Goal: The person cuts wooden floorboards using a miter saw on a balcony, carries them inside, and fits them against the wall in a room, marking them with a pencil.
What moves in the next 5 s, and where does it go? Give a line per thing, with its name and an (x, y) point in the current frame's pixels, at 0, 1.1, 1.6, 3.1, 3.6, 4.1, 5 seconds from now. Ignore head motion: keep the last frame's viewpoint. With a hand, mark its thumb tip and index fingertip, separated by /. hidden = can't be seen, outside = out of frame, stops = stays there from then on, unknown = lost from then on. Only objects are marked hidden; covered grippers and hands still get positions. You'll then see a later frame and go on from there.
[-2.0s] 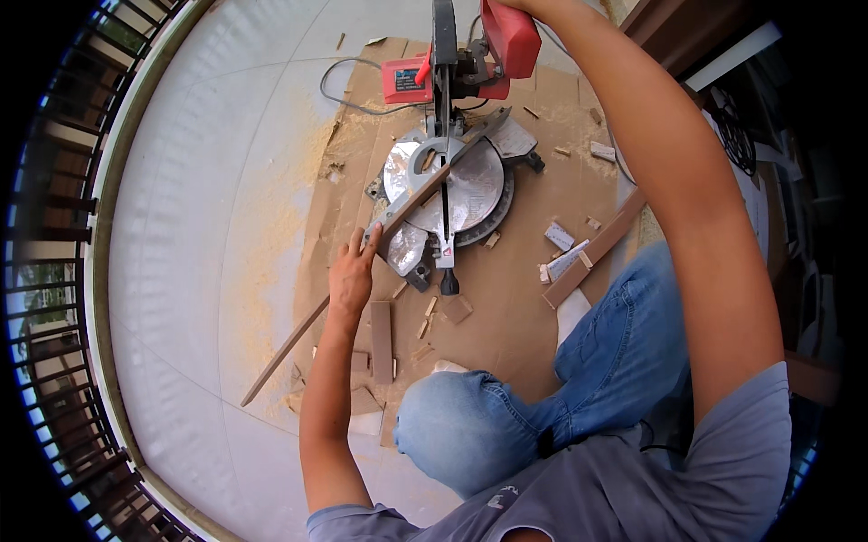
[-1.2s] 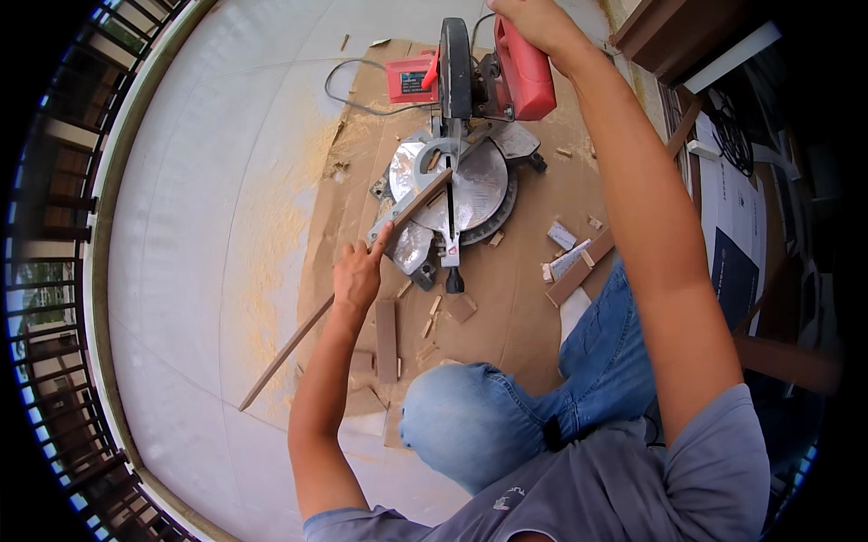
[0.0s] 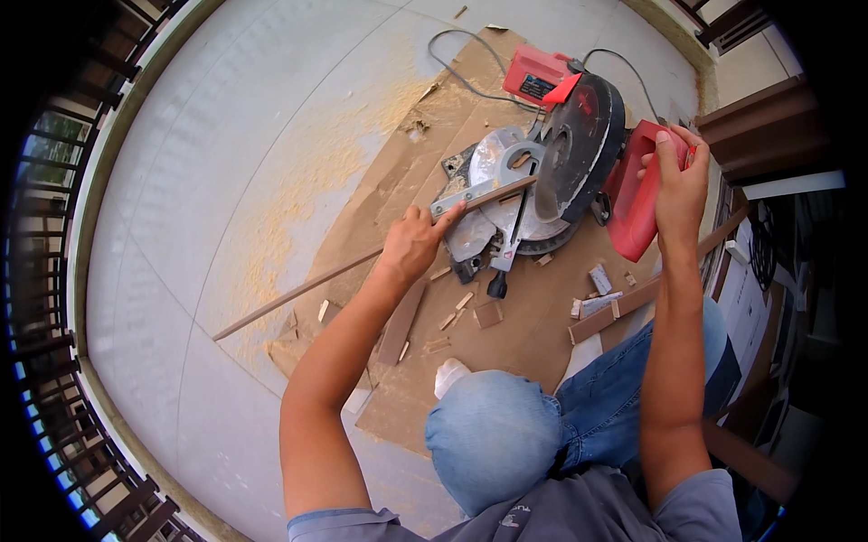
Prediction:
red miter saw: (563, 163) (565, 166) (560, 181) (552, 132) stops
short brown trim strip: (380, 252) (380, 251) (384, 250) (338, 371) (350, 496) hidden hidden
long brown baseboard with printed backing: (648, 291) (648, 291) (648, 291) (678, 278) (736, 259) hidden hidden
small brown baseboard piece: hidden hidden hidden (620, 308) (662, 302) hidden hidden
left hand: (429, 232)/(464, 202) (431, 229)/(465, 201) (429, 230)/(463, 201) (336, 409)/(337, 369) (432, 381)/(436, 343) outside/(637, 432) unknown
right hand: (662, 133)/(669, 131) (664, 120)/(670, 120) (647, 170)/(658, 164) (630, 303)/(629, 288) (671, 298)/(677, 288) unknown

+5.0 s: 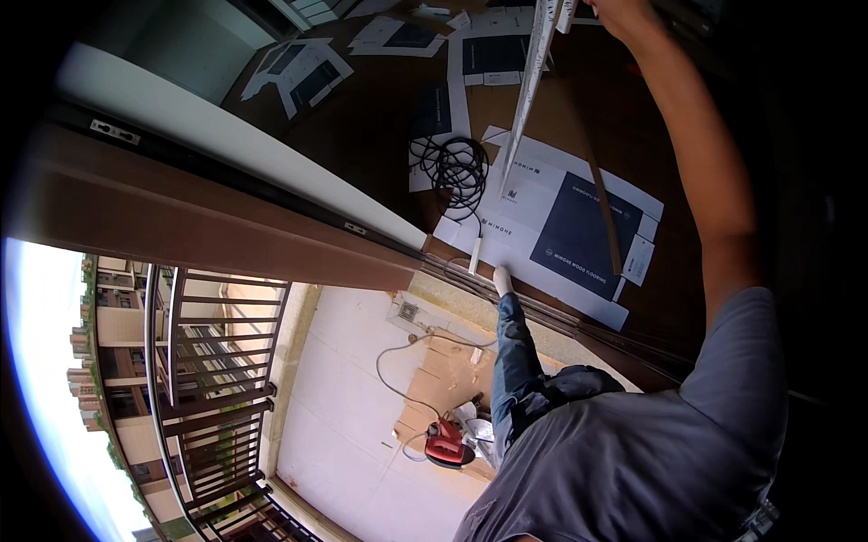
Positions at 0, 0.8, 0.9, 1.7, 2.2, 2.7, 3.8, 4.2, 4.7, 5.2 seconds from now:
short brown trim strip: hidden (410, 251) (415, 217) (419, 87) (416, 28) (440, 8) outside outside outside outside
long brown baseboard with printed backing: (538, 54) (633, 16) (628, 28) (556, 25) outside outside outside outside outside outside
small brown baseboard piece: (566, 16) (642, 10) (606, 47) hidden hidden hidden hidden hidden hidden outside
left hand: (465, 455)/(462, 448) (414, 246)/(416, 252) (420, 218)/(423, 225) (423, 84)/(423, 89) (420, 25)/(419, 29) (443, 6)/(442, 11) outside outside outside outside
right hand: outside (612, 8)/(623, 6) (603, 31)/(615, 27) (541, 52)/(546, 51) (525, 16)/(532, 18) outside outside outside outside outside

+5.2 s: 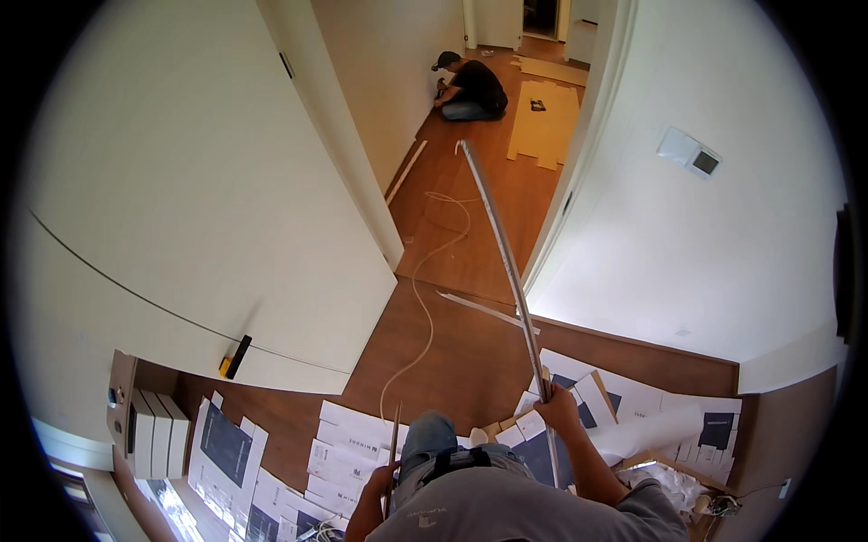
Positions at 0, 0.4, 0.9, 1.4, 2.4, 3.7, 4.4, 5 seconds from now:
short brown trim strip: (393, 454) (396, 394) (401, 323) (427, 229) (478, 138) (533, 95) (550, 86) (540, 77)
long brown baseboard with printed backing: (526, 325) (559, 184) (553, 105) (568, 78) (598, 68) (599, 33) (588, 32) (573, 39)
small brown baseboard piece: (547, 383) (549, 277) (534, 144) (557, 93) (591, 74) hidden hidden hidden
left hand: (400, 462)/(399, 477) (404, 396)/(401, 412) (403, 324)/(398, 341) (430, 230)/(427, 244) (485, 136)/(478, 144) (538, 92)/(535, 101) (554, 83)/(555, 91) (544, 74)/(546, 82)
right hand: (537, 402)/(546, 396) (542, 269)/(549, 272) (531, 124)/(537, 126) (557, 80)/(562, 82) (593, 68)/(595, 70) (594, 33)/(596, 34) (583, 33)/(584, 32) (568, 42)/(568, 41)

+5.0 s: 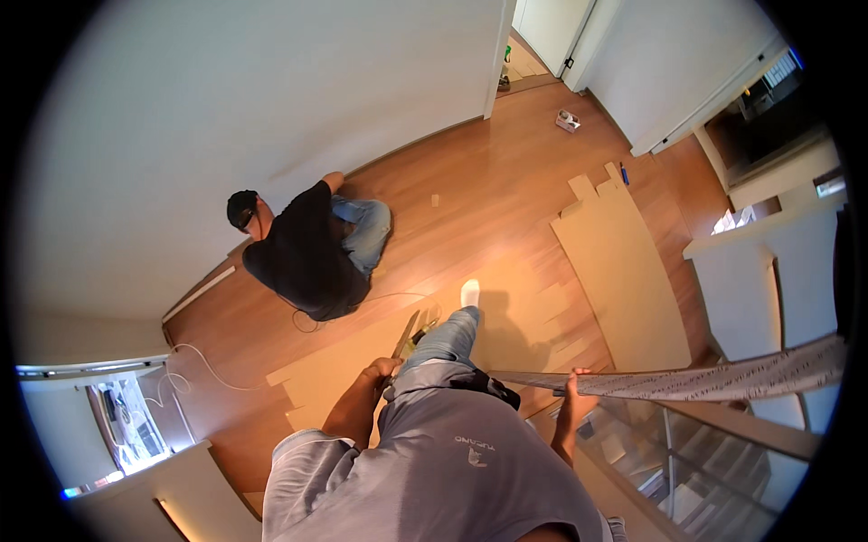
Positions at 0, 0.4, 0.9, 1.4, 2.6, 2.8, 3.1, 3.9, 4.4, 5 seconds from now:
short brown trim strip: (400, 348) (444, 275) (456, 291) (493, 256) (508, 220) (515, 226) (529, 222) (551, 207) (547, 193) (542, 161)
long brown baseboard with printed backing: (604, 386) (666, 325) (676, 245) (667, 192) (645, 125) (651, 128) (655, 133) (649, 124) (651, 112) (650, 60)
left hand: (405, 358)/(400, 365) (446, 288)/(439, 304) (468, 297)/(465, 311) (508, 256)/(508, 278) (520, 221)/(525, 237) (528, 226)/(533, 241) (542, 223)/(546, 237) (561, 203)/(566, 221) (561, 191)/(560, 211) (549, 151)/(546, 168)
right hand: (573, 376)/(583, 371) (616, 332)/(621, 331) (641, 272)/(645, 270) (646, 215)/(649, 213) (632, 149)/(634, 150) (639, 151)/(639, 152) (643, 159)/(645, 157) (641, 148)/(642, 147) (641, 128)/(641, 127) (637, 67)/(636, 67)

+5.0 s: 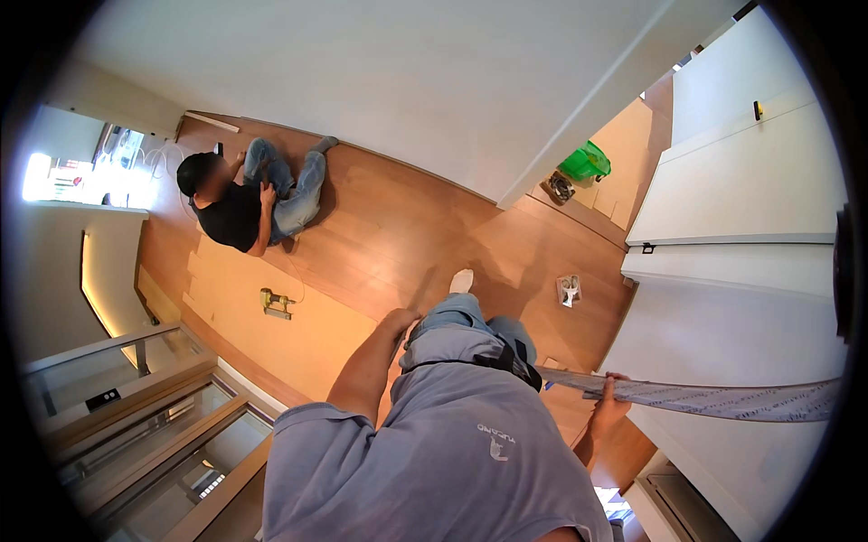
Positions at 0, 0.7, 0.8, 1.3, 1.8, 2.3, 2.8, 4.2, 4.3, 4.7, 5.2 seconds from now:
short brown trim strip: (410, 312) (462, 322) (472, 317) (499, 287) (517, 240) (551, 199) (577, 166) outside outside outside outside
long brown baseboard with printed backing: (637, 393) (704, 296) (714, 282) (743, 227) (753, 224) (728, 218) (733, 174) (745, 24) hidden hidden hidden
left hand: (422, 313)/(412, 318) (470, 327)/(462, 344) (483, 325)/(475, 342) (506, 301)/(495, 314) (515, 255)/(504, 267) (549, 227)/(542, 237) (586, 176)/(576, 183) (640, 6)/(634, 8) (642, 1)/(635, 4) outside outside
right hand: (611, 377)/(614, 374) (689, 285)/(693, 279) (699, 272)/(703, 266) (722, 217)/(723, 214) (732, 201)/(734, 199) (720, 203)/(720, 203) (723, 164)/(722, 164) (733, 29)/(735, 34) (739, 21)/(741, 26) unknown

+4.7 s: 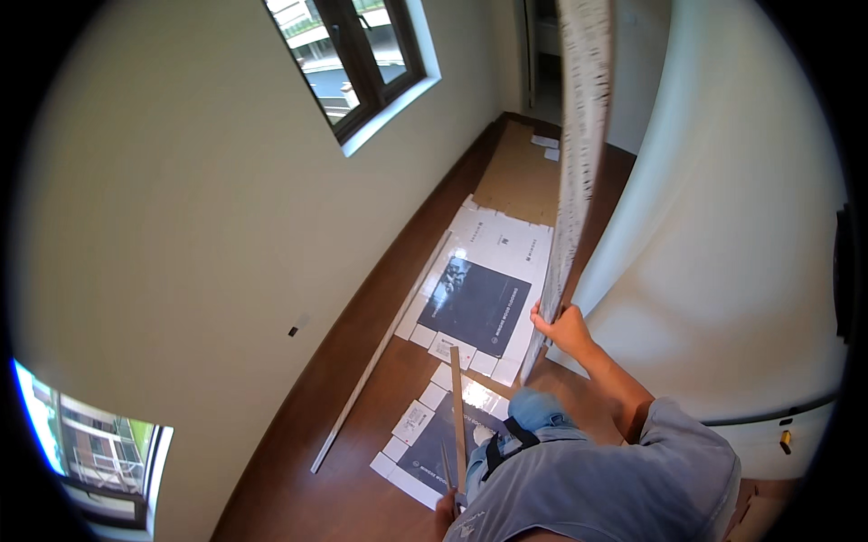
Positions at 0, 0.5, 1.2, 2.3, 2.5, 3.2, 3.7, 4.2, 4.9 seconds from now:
short brown trim strip: (448, 477) (404, 365) (425, 232) (500, 129) (510, 122) (533, 116) (525, 151) (519, 159) (522, 159)
long brown baseboard with printed backing: (560, 264) (538, 183) (494, 153) (578, 138) (581, 133) (611, 137) (615, 167) (613, 175) (591, 147)
small brown baseboard piece: hidden hidden (509, 147) (592, 135) (595, 131) (617, 134) (625, 165) (626, 172) (593, 142)
left hand: (458, 486)/(461, 496) (409, 383)/(412, 396) (422, 234)/(420, 244) (512, 127)/(506, 133) (519, 118)/(513, 123) (536, 117)/(529, 120) (526, 157)/(518, 158) (522, 165)/(513, 163) (521, 165)/(515, 161)
right hand: (535, 319)/(540, 312) (516, 202)/(522, 199) (512, 149)/(513, 143) (597, 135)/(598, 136) (599, 130)/(600, 130) (620, 132)/(621, 135) (628, 163)/(632, 164) (626, 174)/(631, 172) (594, 143)/(597, 143)

